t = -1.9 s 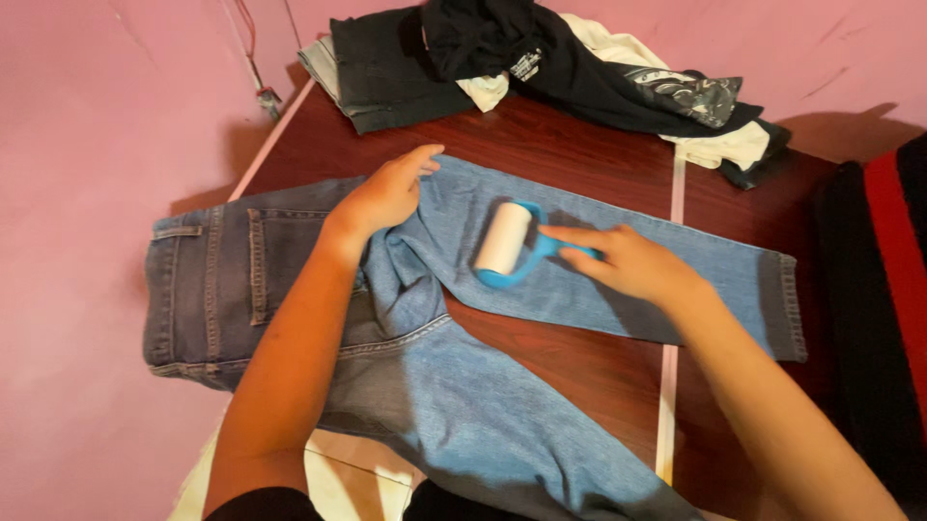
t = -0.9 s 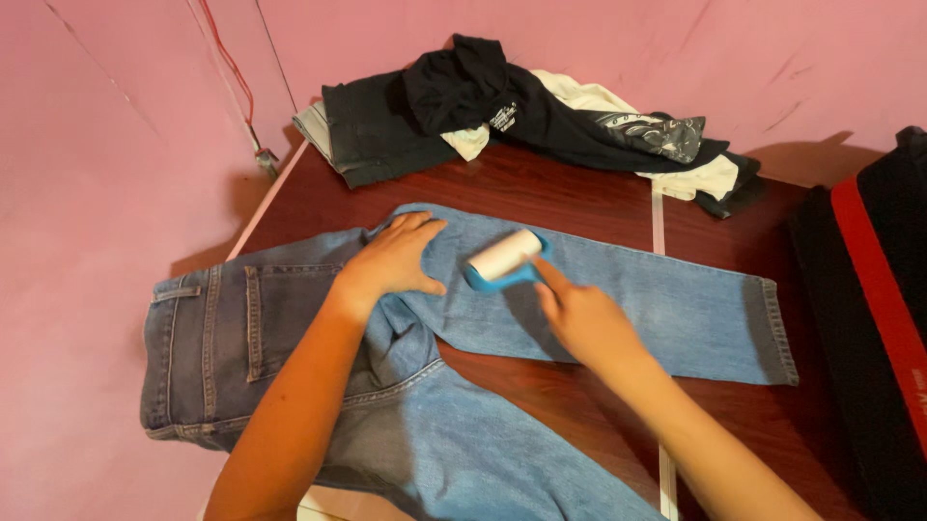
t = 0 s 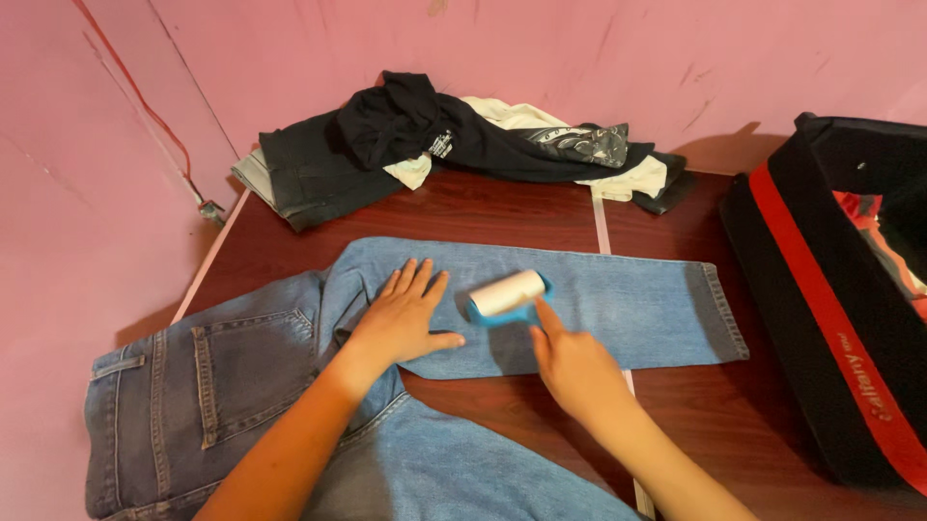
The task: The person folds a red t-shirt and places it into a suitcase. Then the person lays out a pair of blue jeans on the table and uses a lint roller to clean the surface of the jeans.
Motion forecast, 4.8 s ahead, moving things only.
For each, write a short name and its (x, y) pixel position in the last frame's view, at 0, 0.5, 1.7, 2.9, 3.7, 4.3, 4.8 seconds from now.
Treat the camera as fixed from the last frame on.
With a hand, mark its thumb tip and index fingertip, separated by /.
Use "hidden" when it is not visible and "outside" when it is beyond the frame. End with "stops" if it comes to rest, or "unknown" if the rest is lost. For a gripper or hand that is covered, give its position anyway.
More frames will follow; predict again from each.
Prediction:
blue lint roller: (514, 301) (525, 315) (617, 327) (648, 278) (642, 256) (645, 254) (597, 282)
pair of blue jeans: (388, 369) (388, 369) (388, 369) (404, 326) (381, 342) (381, 329) (397, 328)
left hand: (458, 340)/(439, 270) (461, 346)/(429, 269) (463, 342)/(433, 266) (513, 315)/(482, 243) (342, 351)/(279, 315) (327, 305)/(294, 257) (478, 340)/(478, 322)
right hand: (535, 332)/(543, 304) (551, 354)/(556, 317) (636, 365)/(645, 334) (684, 317)/(683, 281) (674, 286)/(674, 260) (670, 286)/(678, 262) (636, 323)/(634, 288)

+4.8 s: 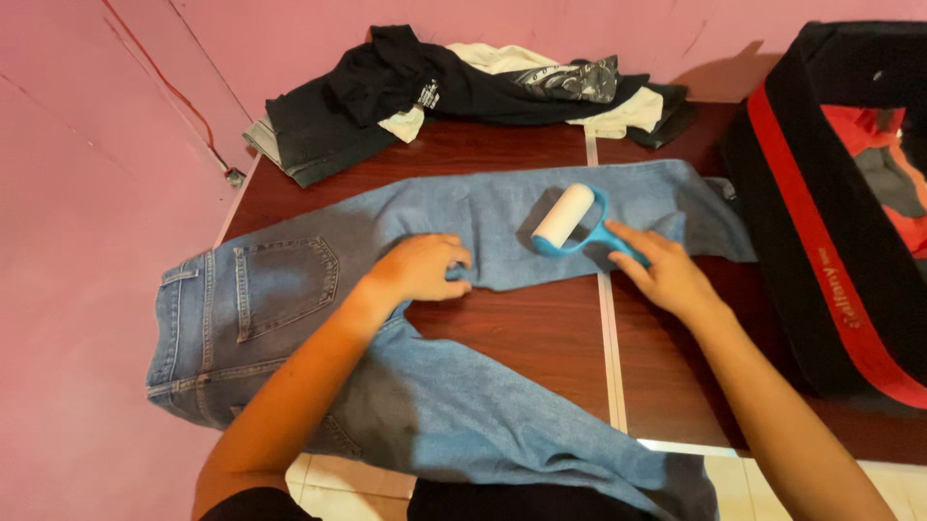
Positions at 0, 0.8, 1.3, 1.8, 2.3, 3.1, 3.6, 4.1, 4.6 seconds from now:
blue lint roller: (575, 223) (540, 284) (476, 200) (517, 298) (480, 218) (514, 284) (543, 267) (518, 198) (540, 295)
pair of blue jeans: (394, 282) (388, 312) stops
left hand: (461, 286)/(462, 270) (474, 298)/(456, 221) (467, 303)/(434, 217) (465, 309)/(434, 221) (468, 308)/(432, 220) (465, 311)/(431, 223) (462, 310)/(448, 222) (461, 310)/(447, 226) (373, 244)/(360, 225)
right hand: (615, 260)/(612, 225) (575, 330)/(567, 296) (488, 224)/(493, 200) (540, 353)/(540, 308) (491, 248)/(495, 219) (536, 332)/(534, 291) (564, 298)/(564, 264) (536, 226)/(537, 199) (591, 300)/(576, 280)

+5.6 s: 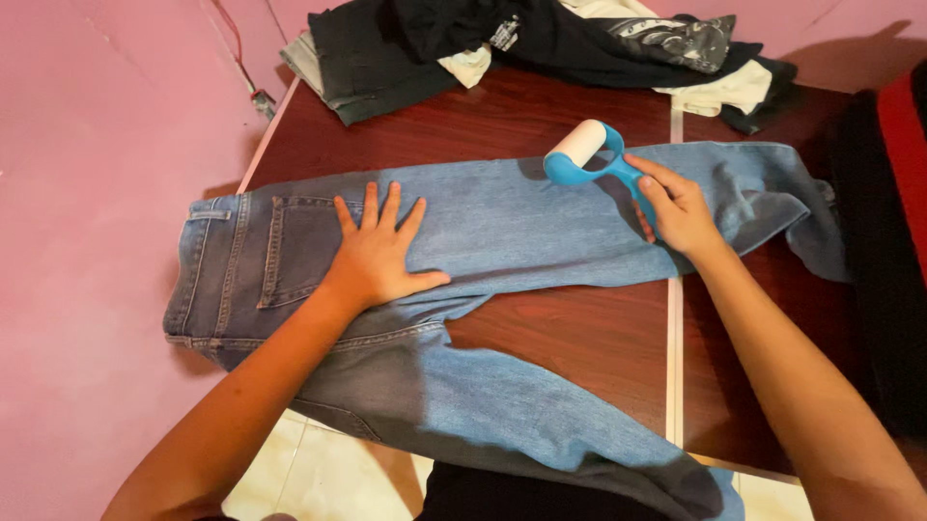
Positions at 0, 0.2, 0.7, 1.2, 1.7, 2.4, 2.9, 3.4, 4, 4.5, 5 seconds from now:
blue lint roller: (585, 153) (583, 156) (579, 158) (569, 192) (584, 231) (578, 276) (555, 231) (552, 223) (604, 278) (476, 188) (508, 249)
pair of blue jeans: (427, 297) (430, 291) (447, 282) (445, 304) stops
left hand: (445, 282)/(417, 202) (440, 278)/(419, 202) (449, 342)/(458, 340) (457, 266)/(449, 241) (448, 218)/(454, 179) (459, 236)/(459, 190) (441, 230)/(457, 192) (454, 231)/(458, 196) (490, 337)/(516, 237) (418, 208)/(423, 168) (414, 203)/(414, 173)
right hand: (642, 182)/(626, 161) (637, 184)/(622, 162) (629, 180)/(615, 160) (628, 209)/(609, 186) (632, 255)/(624, 231) (604, 339)/(611, 289) (576, 272)/(586, 236) (560, 293)/(584, 232) (649, 333)/(641, 285) (502, 219)/(500, 188) (533, 307)/(536, 257)

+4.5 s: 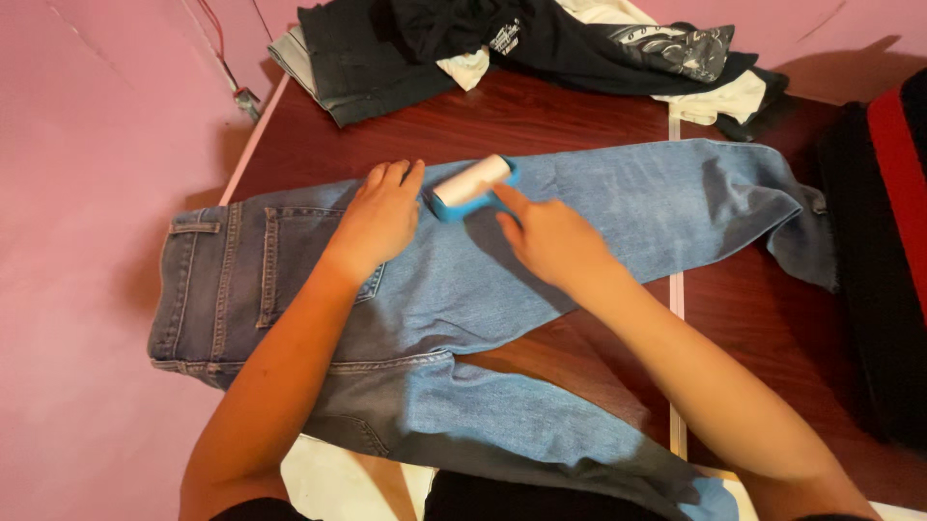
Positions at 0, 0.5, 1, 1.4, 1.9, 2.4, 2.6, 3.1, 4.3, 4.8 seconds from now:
blue lint roller: (475, 188) (509, 252) (460, 172) (550, 268) (510, 164) (576, 281) (561, 251) (537, 196) (545, 223) (606, 242)
left hand: (413, 207)/(417, 165) (407, 202)/(407, 170) (402, 184)/(419, 142) (437, 208)/(441, 189) (446, 223)/(453, 186) (456, 229)/(460, 196) (453, 229)/(459, 196) (451, 229)/(455, 193) (452, 227)/(457, 196) (488, 259)/(479, 193)
right hand: (503, 221)/(500, 188) (535, 312)/(538, 261) (472, 219)/(479, 176) (589, 305)/(583, 255) (523, 203)/(533, 167) (601, 345)/(610, 290) (582, 305)/(593, 260) (544, 254)/(562, 207) (559, 284)/(569, 233) (620, 297)/(639, 252)

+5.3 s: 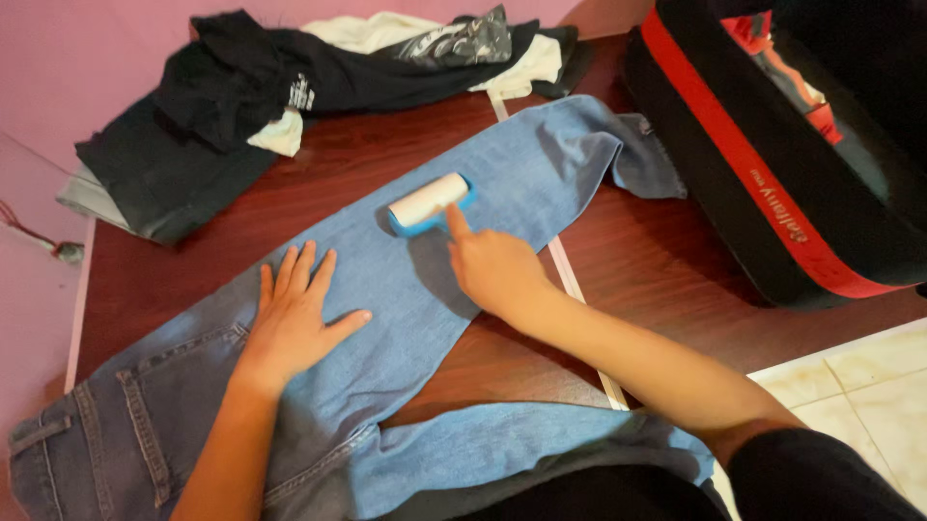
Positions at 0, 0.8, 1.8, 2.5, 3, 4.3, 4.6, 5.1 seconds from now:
blue lint roller: (433, 207) (438, 277) (307, 352) (314, 306) (255, 308) (385, 348) (383, 299) (309, 248)
left hand: (367, 318)/(327, 251) (318, 307)/(306, 275) (248, 297)/(233, 296) (182, 311)/(175, 311) (149, 295)/(152, 299) (235, 291)/(225, 278) (258, 295)/(248, 276) (251, 308)/(240, 282)
right hand: (455, 253)/(458, 208) (474, 306)/(460, 260) (368, 340)/(331, 322) (378, 307)/(346, 291) (321, 320)/(289, 293) (453, 377)/(419, 329) (436, 332)/(420, 289) (355, 280)/(341, 241)

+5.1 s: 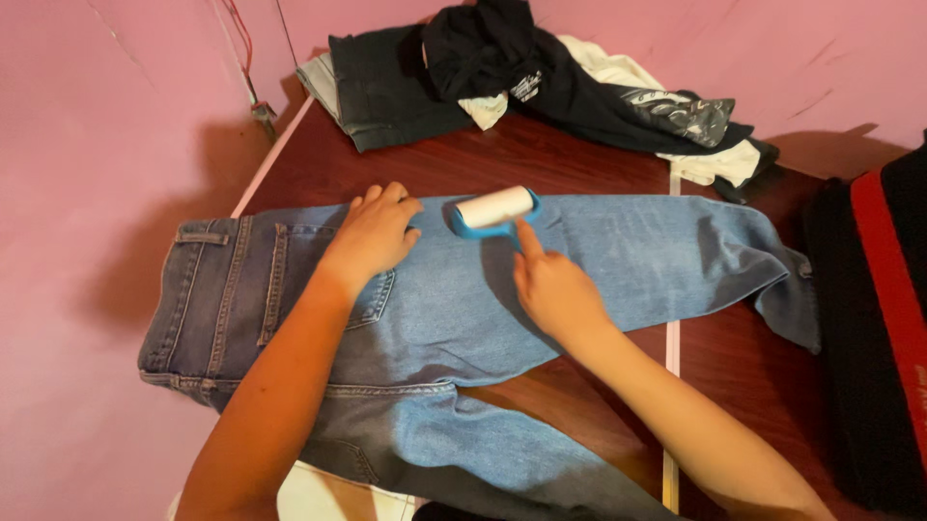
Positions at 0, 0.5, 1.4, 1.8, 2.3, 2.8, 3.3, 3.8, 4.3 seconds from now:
blue lint roller: (497, 214) (542, 287) (502, 245) (424, 230) (433, 236) (416, 237) (419, 198) (500, 267) (319, 209)
left hand: (418, 235)/(420, 210) (338, 205)/(347, 192) (458, 405)/(472, 366) (423, 475)/(435, 415) (408, 474)/(411, 399) (398, 461)/(397, 388) (397, 378)/(393, 312) (312, 307)/(286, 269) (327, 303)/(282, 259)
right hand: (518, 261)/(524, 223) (596, 316)/(574, 279) (558, 274)/(530, 236) (472, 250)/(449, 218) (477, 246)/(455, 217) (463, 253)/(448, 228) (453, 209)/(441, 186) (552, 275)/(528, 250) (365, 216)/(340, 188)

